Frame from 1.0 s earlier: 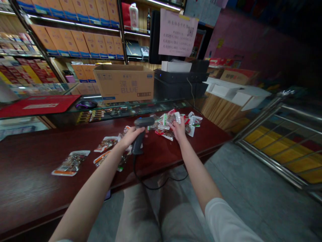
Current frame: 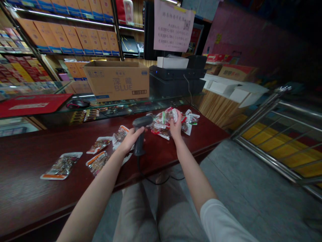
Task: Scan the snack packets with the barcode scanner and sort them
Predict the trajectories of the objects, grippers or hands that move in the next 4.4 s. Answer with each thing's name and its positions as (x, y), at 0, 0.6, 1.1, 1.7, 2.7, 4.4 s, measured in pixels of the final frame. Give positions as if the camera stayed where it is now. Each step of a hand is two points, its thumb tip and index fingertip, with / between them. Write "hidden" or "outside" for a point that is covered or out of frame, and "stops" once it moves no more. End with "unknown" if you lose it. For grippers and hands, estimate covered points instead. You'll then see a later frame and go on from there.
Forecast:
black handheld barcode scanner: (140, 132) (108, 138) (106, 139) (118, 137) (141, 132) (100, 140)
green-edged clear snack packet: (128, 140) (128, 140) (127, 139) (158, 119) (161, 120) hidden
left hand: (146, 127)/(146, 131) (110, 129)/(112, 136) (107, 130)/(112, 136) (123, 130)/(125, 135) (146, 126)/(148, 131) (103, 131)/(110, 135)
right hand: (172, 119)/(173, 111) (171, 121)/(177, 115) (133, 137)/(137, 139) (164, 117)/(167, 118) (168, 119)/(171, 121) (126, 131)/(129, 132)

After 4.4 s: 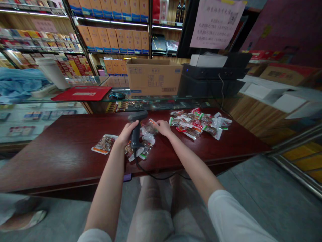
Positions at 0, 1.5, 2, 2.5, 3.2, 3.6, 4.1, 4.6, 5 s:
black handheld barcode scanner: (136, 128) (151, 134) (151, 132) (151, 130) (135, 135) (142, 135) (170, 132) (171, 133) (149, 131)
orange-edged clear snack packet: (151, 127) (188, 120) (196, 116) stops
green-edged clear snack packet: (144, 150) (144, 150) (144, 150) (144, 150) (160, 142) (180, 126) (199, 120) (196, 119) (200, 114)
left hand: (140, 120)/(143, 126) (155, 129)/(156, 133) unknown
right hand: (153, 125)/(156, 126) (186, 124)/(192, 116) (197, 119)/(199, 115) (199, 121)/(204, 114) (164, 138)/(166, 138) (180, 125)/(182, 126) (195, 122)/(198, 124) (195, 123)/(197, 122) (201, 115)/(201, 110)

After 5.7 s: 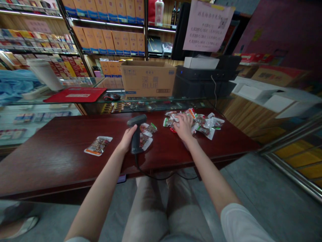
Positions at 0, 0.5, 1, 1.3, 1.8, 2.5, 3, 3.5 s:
black handheld barcode scanner: (136, 132) (135, 132) (141, 134) (158, 130) (164, 133) (163, 134) (158, 129) (155, 127)
green-edged clear snack packet: (190, 126) (189, 135) stops
green-edged clear snack packet: (151, 128) (154, 126) (176, 119) (182, 119) (184, 119) (180, 121) (186, 114) (203, 117)
left hand: (138, 124)/(141, 131) (137, 125)/(141, 132) (145, 126)/(149, 133) (164, 123)/(165, 130) (170, 126)/(170, 133) (169, 127)/(169, 134) (161, 122)/(164, 127) (159, 120)/(160, 126)
right hand: (174, 122)/(174, 118) (158, 125)/(159, 127) (177, 124)/(181, 124) (180, 123)/(184, 125) (180, 126)/(182, 124) (178, 126)/(184, 124) (188, 122)/(195, 117) (202, 121)/(204, 117)

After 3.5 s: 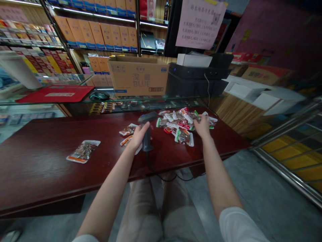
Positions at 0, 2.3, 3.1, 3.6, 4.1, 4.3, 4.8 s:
black handheld barcode scanner: (146, 130) (155, 133) (130, 135) (117, 131) (116, 132) (120, 132) (149, 127)
orange-edged clear snack packet: (128, 130) (177, 119) (195, 114) (186, 121) hidden hidden hidden
orange-edged clear snack packet: (127, 142) (127, 142) (127, 142) (127, 142) (125, 145) (143, 129) (174, 118)
left hand: (150, 122)/(152, 128) (160, 125)/(162, 134) (134, 127)/(137, 132) (115, 123)/(124, 128) (116, 123)/(126, 128) (120, 125)/(129, 130) (154, 120)/(157, 127)
right hand: (196, 120)/(197, 116) (171, 124)/(177, 115) (192, 114)/(198, 109) (182, 120)/(185, 114) (139, 143)/(145, 141) (155, 130)/(161, 128) (176, 123)/(179, 122)

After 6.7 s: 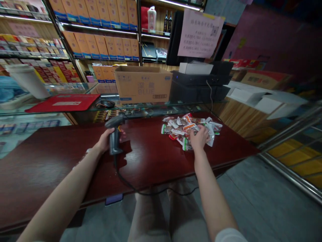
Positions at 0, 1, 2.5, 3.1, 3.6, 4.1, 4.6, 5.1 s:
black handheld barcode scanner: (115, 132) (141, 125) (159, 144) (155, 142) (154, 140) (165, 136) (176, 131) (203, 141)
orange-edged clear snack packet: (90, 161) (90, 161) (184, 126) (180, 128) (174, 128) (168, 135) (161, 142) (160, 139)
left hand: (116, 129)/(122, 131) (143, 119)/(147, 124) (163, 136)/(166, 142) (158, 134)/(161, 139) (155, 133)/(160, 138) unknown
right hand: (193, 130)/(197, 126) (196, 130)/(199, 125) (186, 129)/(190, 128) (182, 130)/(186, 123) (181, 127)/(180, 122) (163, 138)/(163, 133) (179, 134)/(174, 134) (201, 141)/(195, 138)

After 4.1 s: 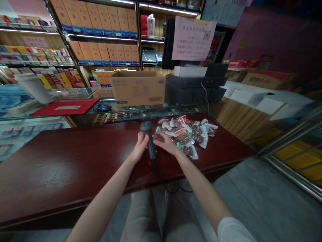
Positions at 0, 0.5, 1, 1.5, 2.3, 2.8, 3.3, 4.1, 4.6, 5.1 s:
black handheld barcode scanner: (155, 137) (166, 133) (193, 142) (180, 147) (179, 148) (181, 146) (195, 146) (196, 148) (180, 146) (175, 149)
orange-edged clear snack packet: (161, 136) (153, 143) (152, 140) (142, 130) (144, 133) (129, 137) (114, 141) stops
green-edged clear snack packet: (160, 130) (160, 130) (160, 130) (160, 130) (160, 130) (160, 130) (160, 130) (163, 137) (150, 126) (153, 129)
right hand: (154, 140)/(154, 135) (169, 136)/(165, 136) (190, 143)/(186, 140) (176, 147)/(171, 144) (175, 148)/(172, 146) (178, 146)/(177, 146) (196, 145)/(191, 145) (196, 146)/(189, 143) (176, 145)/(174, 144) (172, 147)/(170, 147)

